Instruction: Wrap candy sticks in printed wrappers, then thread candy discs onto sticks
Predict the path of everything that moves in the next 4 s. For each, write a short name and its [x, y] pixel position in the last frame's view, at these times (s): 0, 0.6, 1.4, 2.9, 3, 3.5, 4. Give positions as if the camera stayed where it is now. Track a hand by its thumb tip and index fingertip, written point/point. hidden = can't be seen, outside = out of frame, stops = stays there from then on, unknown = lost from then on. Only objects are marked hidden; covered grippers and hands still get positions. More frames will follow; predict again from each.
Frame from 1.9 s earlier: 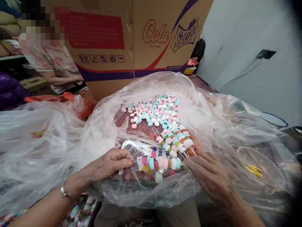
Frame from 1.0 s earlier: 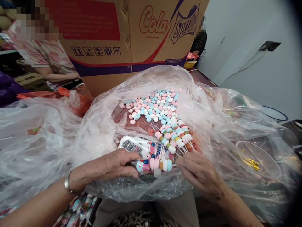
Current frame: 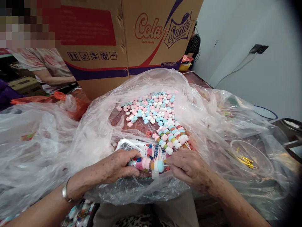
pastel candy stick: [146, 164] [143, 167] [140, 170] [138, 173] [137, 174] [133, 189] [126, 193]
printed clear wrapper: [137, 164] [136, 168] [140, 170] [136, 175] [136, 177] [130, 192] [124, 195]
left hand: [139, 174]/[141, 166] [141, 182]/[137, 174] [148, 182]/[150, 171] [148, 152]/[142, 164] [148, 153]/[144, 163] [149, 172]/[152, 179] [151, 174]/[143, 186]
right hand: [171, 163]/[169, 170] [166, 161]/[165, 166] [153, 167]/[156, 176] [143, 161]/[149, 163] [147, 158]/[151, 164] [149, 169]/[148, 174] [155, 178]/[147, 168]

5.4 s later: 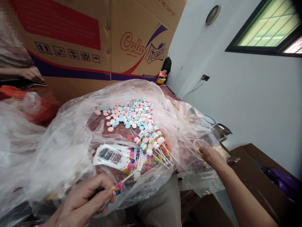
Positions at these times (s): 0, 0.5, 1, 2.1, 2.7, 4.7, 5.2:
pastel candy stick: [105, 203] [108, 207] [111, 211] [124, 182] [127, 215] hidden hidden
printed clear wrapper: [106, 202] [108, 206] [112, 209] [123, 186] [124, 218] hidden hidden
printed clear wrapper: hidden hidden hidden hidden hidden [118, 158] [127, 155]

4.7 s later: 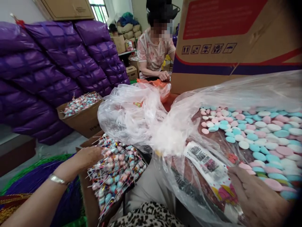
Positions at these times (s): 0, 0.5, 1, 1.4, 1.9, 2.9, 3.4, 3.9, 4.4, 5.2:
pastel candy stick: hidden hidden hidden hidden hidden [293, 206] [295, 221] [287, 215] [265, 215] [236, 203]
printed clear wrapper: [210, 167] [226, 175] [217, 168] [223, 188] [225, 194] [204, 168] [202, 171] [200, 170] [201, 179] [207, 186]
left hand: [112, 154]/[104, 159] [230, 183]/[235, 168] [228, 184]/[219, 183] [236, 192]/[224, 195] [233, 193]/[223, 201] [213, 169]/[207, 174] [212, 171]/[206, 176] [212, 169]/[205, 173] [218, 182]/[208, 184] [233, 218]/[237, 210]

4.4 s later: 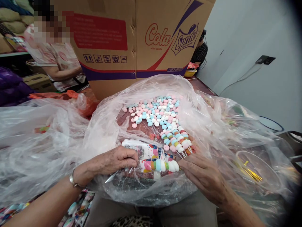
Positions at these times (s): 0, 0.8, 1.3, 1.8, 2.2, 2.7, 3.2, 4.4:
pastel candy stick: [160, 166] [151, 170] [149, 170] [149, 169] [147, 171] [150, 174] [146, 167] [145, 178]
printed clear wrapper: [137, 168] [144, 170] [141, 172] [140, 170] [143, 172] [146, 174] [146, 167] [144, 179]
left hand: [138, 164]/[134, 171] [151, 182]/[154, 174] [146, 186]/[145, 176] [147, 189]/[144, 175] [149, 183]/[150, 174] [148, 180]/[155, 171] [153, 188]/[149, 170] [155, 158]/[151, 171]
right hand: [186, 167]/[177, 165] [171, 168]/[170, 174] [169, 171]/[168, 177] [170, 170]/[169, 175] [167, 173]/[169, 181] [166, 175]/[175, 187] [165, 164]/[167, 171] [160, 163]/[159, 165]

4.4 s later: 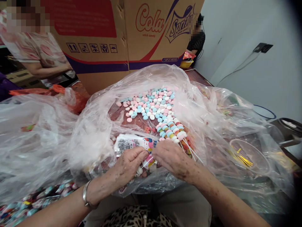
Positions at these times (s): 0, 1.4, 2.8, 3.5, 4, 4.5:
pastel candy stick: [139, 171] [136, 173] [136, 156] [155, 160] [145, 154] [135, 160]
printed clear wrapper: [139, 172] [134, 175] [136, 156] [154, 160] [145, 155] [133, 160]
gold twist tie: hidden hidden hidden [186, 138] [154, 136] hidden
left hand: [149, 151]/[146, 164] [154, 161]/[148, 171] [145, 145]/[140, 156] [164, 147]/[160, 155] [153, 137]/[152, 142] [148, 160]/[151, 161]
right hand: [154, 155]/[153, 157] [162, 157]/[155, 153] unknown

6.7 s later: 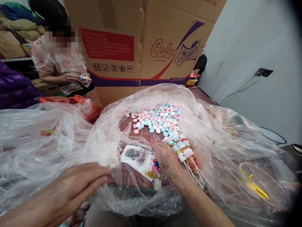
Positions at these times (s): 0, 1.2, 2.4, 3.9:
printed clear wrapper: [141, 160] [158, 168] [145, 164] [145, 166]
pastel candy stick: hidden hidden [177, 161] [170, 169]
right hand: [156, 148]/[153, 152] [183, 159]/[180, 167] [210, 173]/[201, 169] [200, 172]/[193, 173]

